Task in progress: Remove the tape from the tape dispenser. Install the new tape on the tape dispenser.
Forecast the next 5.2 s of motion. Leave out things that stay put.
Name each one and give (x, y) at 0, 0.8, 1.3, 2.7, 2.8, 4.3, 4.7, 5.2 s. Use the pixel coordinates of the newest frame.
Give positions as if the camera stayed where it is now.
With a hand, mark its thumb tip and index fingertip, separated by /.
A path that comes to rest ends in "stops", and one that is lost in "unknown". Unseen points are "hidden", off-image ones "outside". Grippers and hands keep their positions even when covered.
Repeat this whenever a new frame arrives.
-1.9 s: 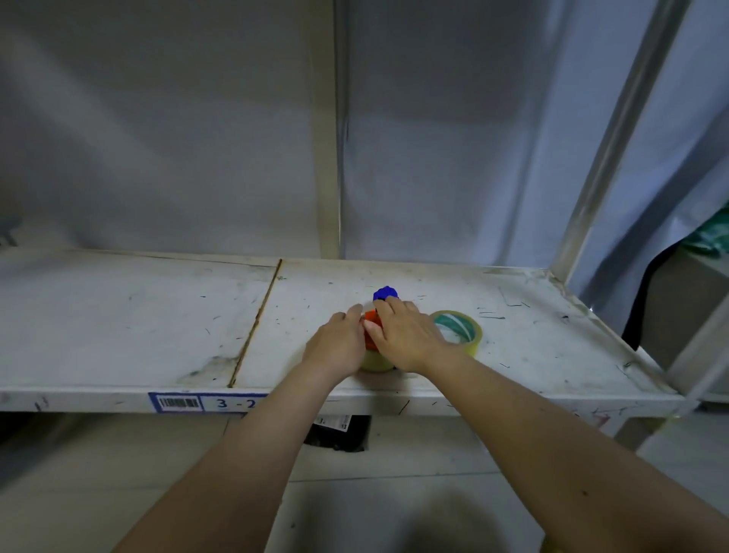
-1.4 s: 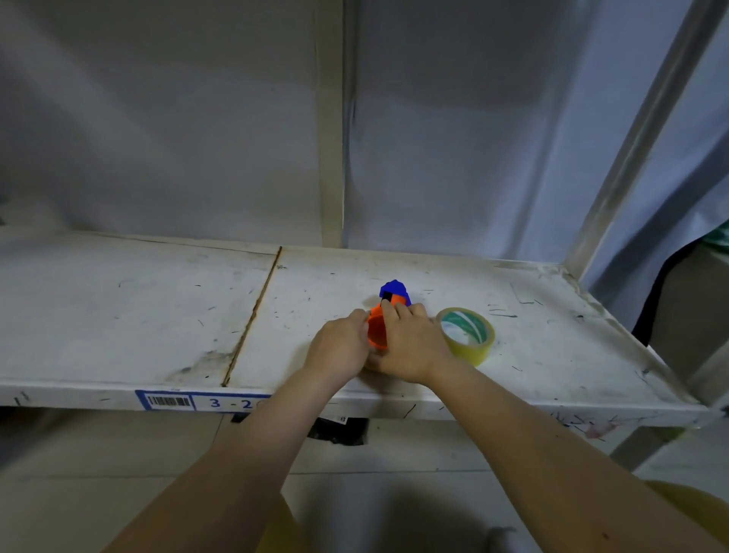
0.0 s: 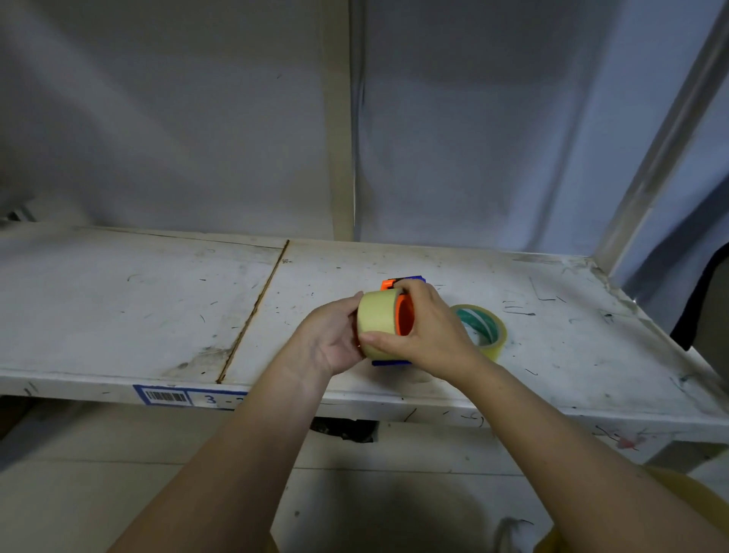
orange and blue tape dispenser: (396, 314) (390, 302) (373, 306) (335, 300) (338, 300) (375, 326) (376, 335) (376, 335)
pale tape roll with white core: (383, 323) (389, 325) (379, 327) (429, 275) (427, 268) (556, 342) stops
yellow tape roll with green core: (478, 332) (478, 332) (478, 332) (478, 332) (478, 332) (442, 299) (421, 297) (418, 307)
left hand: (365, 296)/(384, 305) (367, 286)/(379, 304) (348, 297)/(354, 306) (289, 301)/(300, 306) (295, 304)/(306, 307) (342, 319)/(346, 321) (414, 276)/(408, 258) (392, 273)/(394, 277)
right hand: (362, 335)/(390, 285) (365, 316)/(392, 291) (369, 362)/(377, 284) (409, 266)/(456, 257) (410, 262)/(452, 249) (448, 316)/(442, 317) (434, 315)/(424, 315) (433, 326)/(424, 326)

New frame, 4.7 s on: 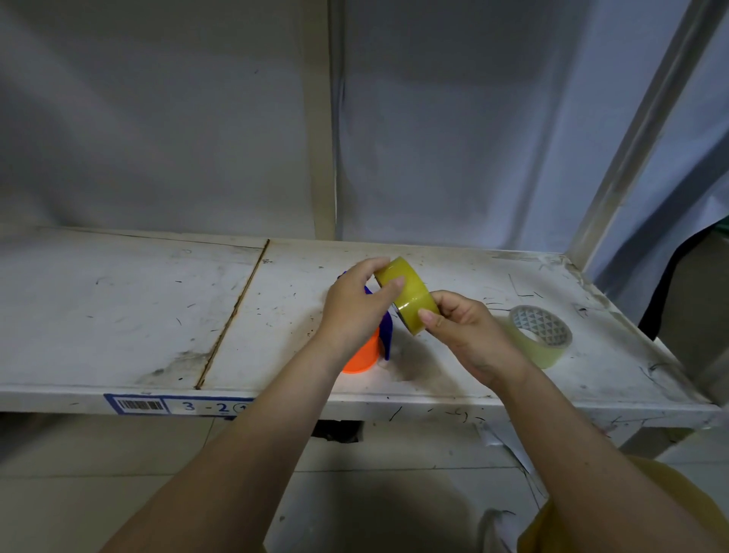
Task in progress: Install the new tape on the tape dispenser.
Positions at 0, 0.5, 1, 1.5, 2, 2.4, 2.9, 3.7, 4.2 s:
orange and blue tape dispenser: (367, 342) (367, 342) (367, 342) (343, 342) (333, 329) (342, 286) (339, 282) (362, 342) (363, 358)
yellow tape roll with green core: (407, 295) (404, 305) (395, 304) (331, 299) (329, 310) (323, 328) (337, 317) (336, 331) (358, 346)
left hand: (398, 274)/(392, 257) (376, 272)/(378, 276) (330, 282)/(340, 287) (340, 319)/(329, 326) (299, 292)/(319, 297) (324, 299)/(334, 289) (327, 287)/(341, 284) (339, 282)/(336, 317) (355, 293)/(348, 328)
right hand: (418, 313)/(408, 313) (417, 324)/(408, 324) (406, 315)/(399, 314) (359, 300)/(354, 302) (359, 309)/(359, 320) (368, 289)/(358, 323) (356, 285)/(370, 258) (361, 311)/(369, 310) (385, 315)/(389, 336)

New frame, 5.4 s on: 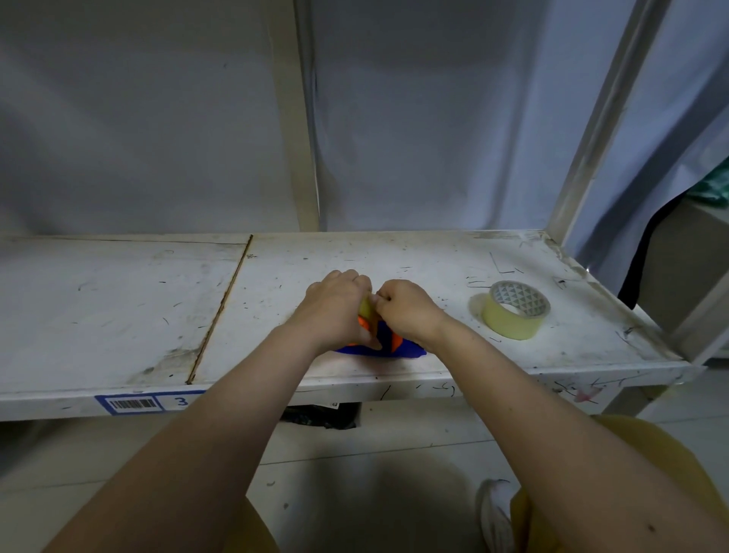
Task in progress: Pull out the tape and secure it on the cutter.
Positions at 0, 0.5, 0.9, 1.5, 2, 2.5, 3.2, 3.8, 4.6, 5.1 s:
orange and blue tape dispenser: (382, 337) (374, 327) (380, 327) (387, 329) (382, 331) (378, 329) (375, 327) (382, 333) (384, 308) (375, 309)
yellow tape roll with green core: (364, 309) (353, 308) (361, 309) (374, 313) (367, 312) (363, 308) (343, 304) (340, 304) (360, 327) (354, 329)
left hand: (384, 344)/(371, 294) (374, 337)/(349, 295) (379, 337)/(357, 296) (384, 338)/(371, 300) (380, 340)/(372, 297) (379, 338)/(369, 293) (417, 366)/(404, 323) (409, 361)/(406, 326) (417, 315)/(409, 275) (407, 312)/(397, 274)
right hand: (373, 292)/(382, 313) (412, 300)/(414, 302) (410, 295)/(409, 298) (402, 316)/(416, 294) (416, 333)/(419, 319) (436, 322)/(440, 304) (456, 335)/(454, 334) (471, 345)/(472, 343) (456, 292)/(454, 287) (438, 288)/(432, 281)

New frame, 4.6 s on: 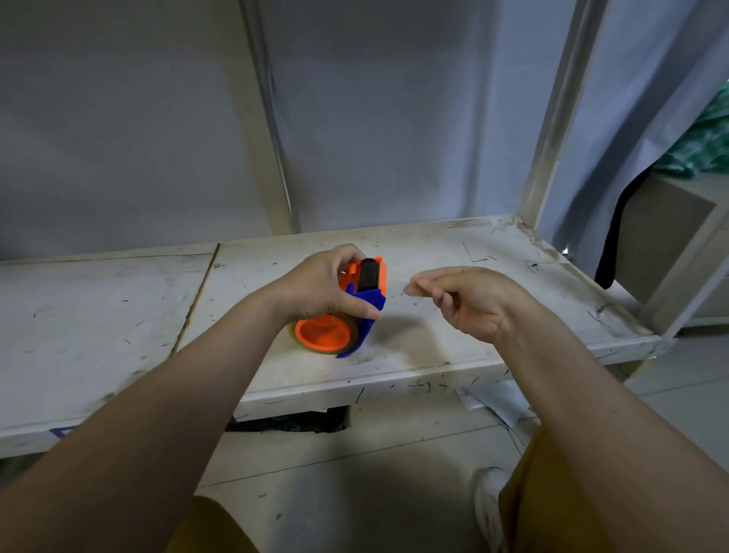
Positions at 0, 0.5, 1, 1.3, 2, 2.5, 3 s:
orange and blue tape dispenser: (347, 310) (338, 311) (343, 299) (339, 304) (338, 305) (341, 302) (342, 278)
yellow tape roll with green core: (323, 332) (316, 334) (331, 331) (327, 334) (327, 333) (330, 333) (338, 311)
left hand: (381, 314)/(372, 273) (368, 312)/(359, 273) (355, 300)/(350, 262) (360, 302)/(356, 265) (360, 297)/(354, 266) (362, 286)/(352, 260) (315, 238)/(314, 264)
right hand: (419, 287)/(416, 282) (398, 285)/(392, 278) (400, 311)/(386, 300) (399, 248)/(383, 258) (373, 291)/(358, 272) (397, 297)/(391, 267) (349, 298)/(356, 303)

